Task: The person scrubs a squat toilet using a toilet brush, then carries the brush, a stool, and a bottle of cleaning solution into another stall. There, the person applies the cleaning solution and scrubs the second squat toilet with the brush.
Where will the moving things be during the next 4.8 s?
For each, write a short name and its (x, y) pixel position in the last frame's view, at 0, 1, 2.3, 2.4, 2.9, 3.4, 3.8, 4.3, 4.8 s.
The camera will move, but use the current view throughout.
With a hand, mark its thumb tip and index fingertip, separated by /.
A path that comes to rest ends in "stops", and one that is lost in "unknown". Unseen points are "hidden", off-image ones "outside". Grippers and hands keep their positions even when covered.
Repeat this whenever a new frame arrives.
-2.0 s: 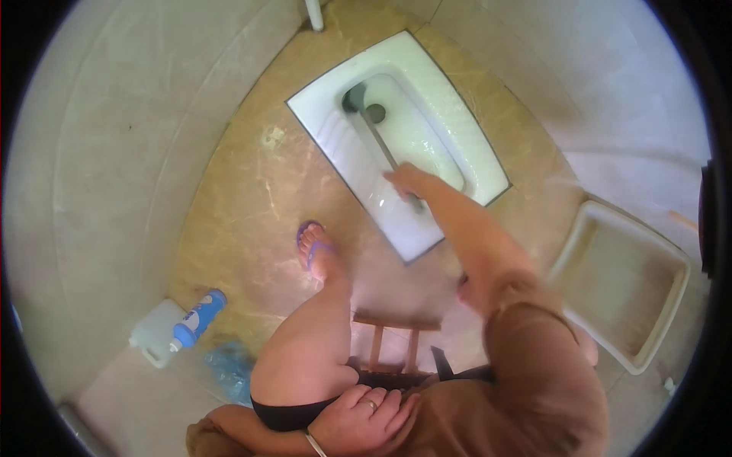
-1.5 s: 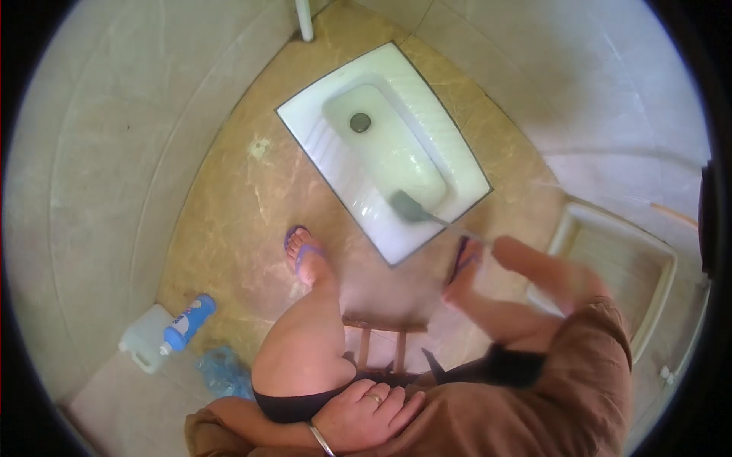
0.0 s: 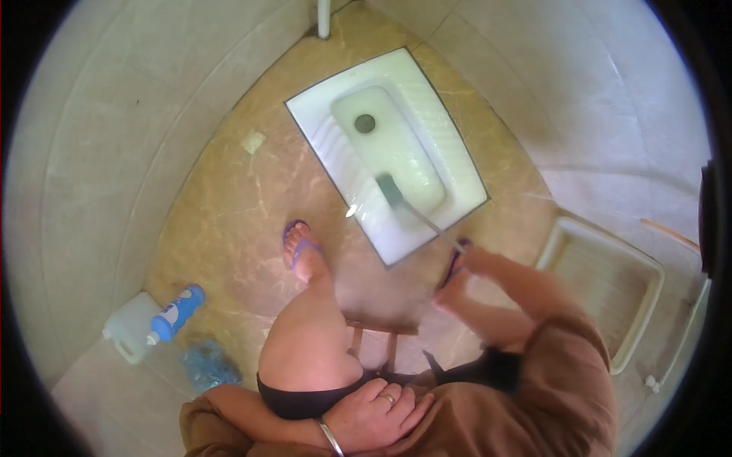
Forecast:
grey-green long-handled toilet brush: (423, 219) (338, 190) (391, 292) (370, 289) (439, 250) (409, 273) (392, 283) (328, 214) (317, 189)
left hand: (410, 417)/(426, 397) (398, 431)/(411, 410) (359, 346)/(350, 328) (325, 329)/(320, 315) (401, 279)/(390, 274) (366, 304)/(356, 299) (353, 313)/(338, 306) (289, 276)/(276, 273) (284, 241)/(269, 239)
right hand: (465, 266)/(467, 267) (367, 240)/(372, 242) (438, 413)/(434, 400) (435, 413)/(433, 404) (445, 396)/(441, 385) (450, 398)/(445, 386) (452, 399)/(447, 387) (446, 397)/(441, 385) (441, 400)/(438, 389)

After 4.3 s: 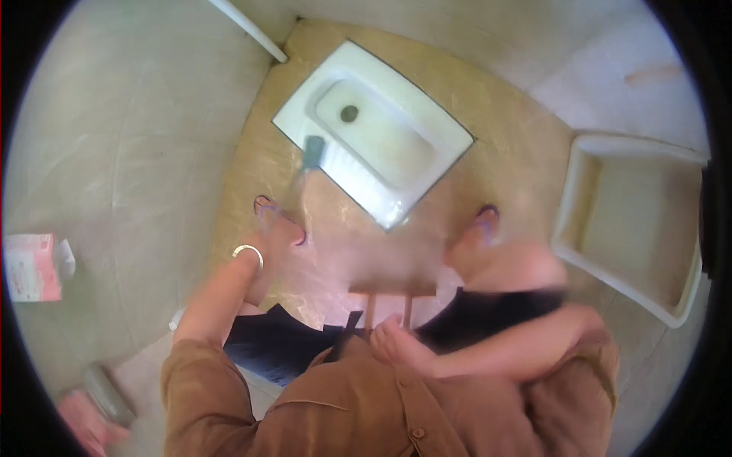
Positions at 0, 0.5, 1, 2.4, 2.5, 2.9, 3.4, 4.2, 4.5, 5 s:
grey-green long-handled toilet brush: (294, 189) (282, 173) (296, 196) (367, 199) (394, 176) (371, 119) (422, 150) (233, 161) (283, 95) (407, 178)
left hand: (269, 238)/(264, 239) (264, 214)/(259, 217) (259, 232)/(255, 228) (323, 225)/(312, 225) (357, 201)/(350, 199) (326, 140)/(321, 139) (380, 165)/(374, 166) (212, 192)/(208, 195) (265, 124)/(262, 128) (363, 200)/(357, 200)
right hand: (389, 341)/(384, 327) (381, 342)/(382, 331) (380, 340)/(382, 329) (398, 342)/(395, 327) (396, 340)/(392, 325) (407, 336)/(407, 322) (399, 326)/(403, 316) (394, 327)/(397, 318) (390, 317)/(394, 309) (385, 328)/(383, 321)

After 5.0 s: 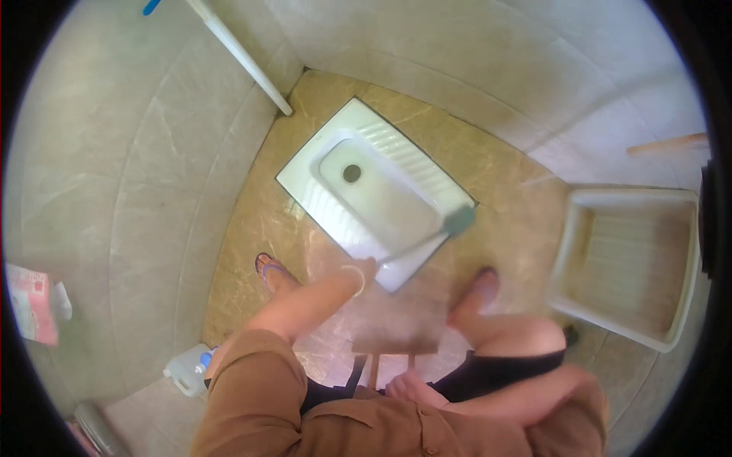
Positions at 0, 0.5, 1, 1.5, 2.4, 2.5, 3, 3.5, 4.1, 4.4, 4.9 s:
grey-green long-handled toilet brush: (413, 246) (290, 271) (306, 278) (300, 251) (306, 281) (323, 263) (349, 287) (339, 295) (333, 271) (290, 276) (273, 262)
left hand: (370, 267)/(363, 266) (250, 292)/(243, 290) (263, 305)/(256, 303) (274, 288)/(267, 289) (274, 318)/(268, 316) (307, 309)/(296, 302) (321, 332)/(309, 315) (313, 330)/(297, 322) (316, 307)/(301, 303) (263, 310)/(255, 311) (246, 297)/(237, 299)
right hand: (404, 394)/(402, 388) (404, 414)/(400, 400) (410, 414)/(408, 404) (413, 416)/(413, 407) (413, 414)/(409, 403) (409, 416)/(405, 405) (413, 416)/(411, 406) (417, 418)/(413, 407) (416, 417)/(413, 406) (414, 415)/(412, 404) (412, 411)/(408, 400)

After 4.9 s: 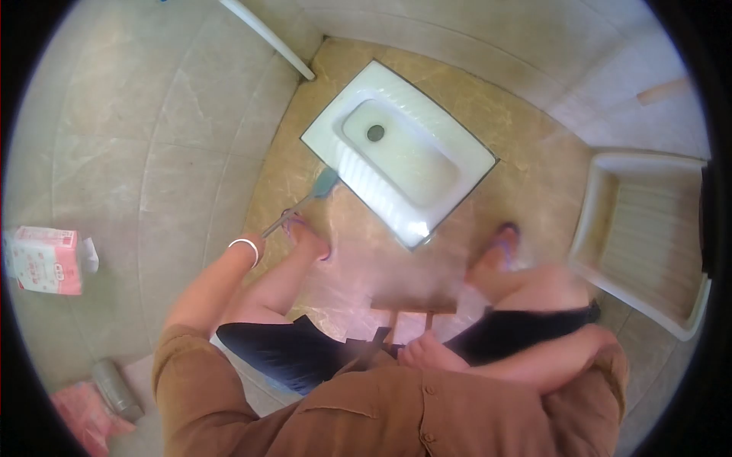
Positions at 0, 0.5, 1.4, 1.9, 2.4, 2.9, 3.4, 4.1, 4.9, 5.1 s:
grey-green long-handled toilet brush: (293, 209) (302, 192) (400, 247) (404, 284) (423, 281) (499, 205) (464, 148) (399, 157) (404, 148) (385, 140)
left hand: (264, 242)/(257, 246) (273, 240)/(267, 240) (356, 280)/(354, 279) (405, 313)/(405, 306) (399, 351)/(413, 333) (365, 385)/(396, 373) (289, 345)/(316, 323) (271, 336)/(293, 313) (260, 341)/(277, 317) (259, 329)/(277, 305)
right hand: (415, 362)/(413, 349) (414, 364)/(411, 350) (417, 368)/(414, 355) (414, 319)/(414, 304) (416, 317)/(411, 322) (528, 245)/(529, 232) (487, 189)/(489, 176) (423, 178)/(416, 167) (433, 168)/(427, 155) (413, 157)/(404, 144)

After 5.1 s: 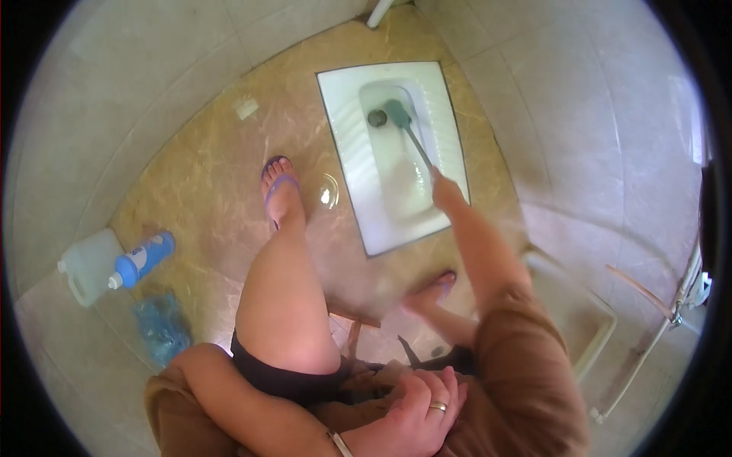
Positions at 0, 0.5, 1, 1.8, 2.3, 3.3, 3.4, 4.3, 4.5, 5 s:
grey-green long-handled toilet brush: (420, 150) (422, 228) (423, 146) (394, 147) (425, 174) (469, 121) (437, 115) (408, 318) (425, 291) (434, 219)
left hand: (446, 419)/(470, 386) (444, 429)/(472, 401) (452, 396)/(472, 365) (446, 391)/(472, 360) (454, 409)/(483, 376) (452, 410)/(480, 378) (452, 413)/(478, 383) (416, 407)/(415, 389) (377, 350)/(376, 337) (387, 370)/(390, 359)
right hand: (439, 186)/(434, 167) (456, 265)/(449, 252) (451, 172)/(441, 157) (416, 195)/(416, 175) (460, 216)/(453, 199) (480, 162)/(478, 143) (454, 166)/(450, 140) (426, 364)/(427, 348) (433, 329)/(436, 316) (440, 252)/(441, 240)

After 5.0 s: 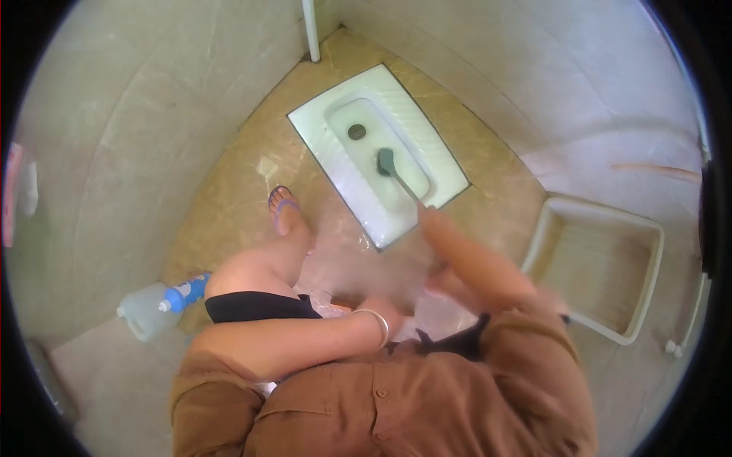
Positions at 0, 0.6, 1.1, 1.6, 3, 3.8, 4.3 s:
grey-green long-handled toilet brush: (408, 191) (403, 202) (405, 206) (396, 221) (402, 295) (425, 262) (373, 226)
left hand: (382, 332)/(387, 323) (445, 250)/(448, 255) (417, 223)/(422, 230) (410, 232)/(413, 241) (371, 353)/(377, 341) (383, 345)/(392, 333) (380, 351)/(388, 340)
right hand: (425, 218)/(424, 208) (436, 294)/(439, 259) unknown

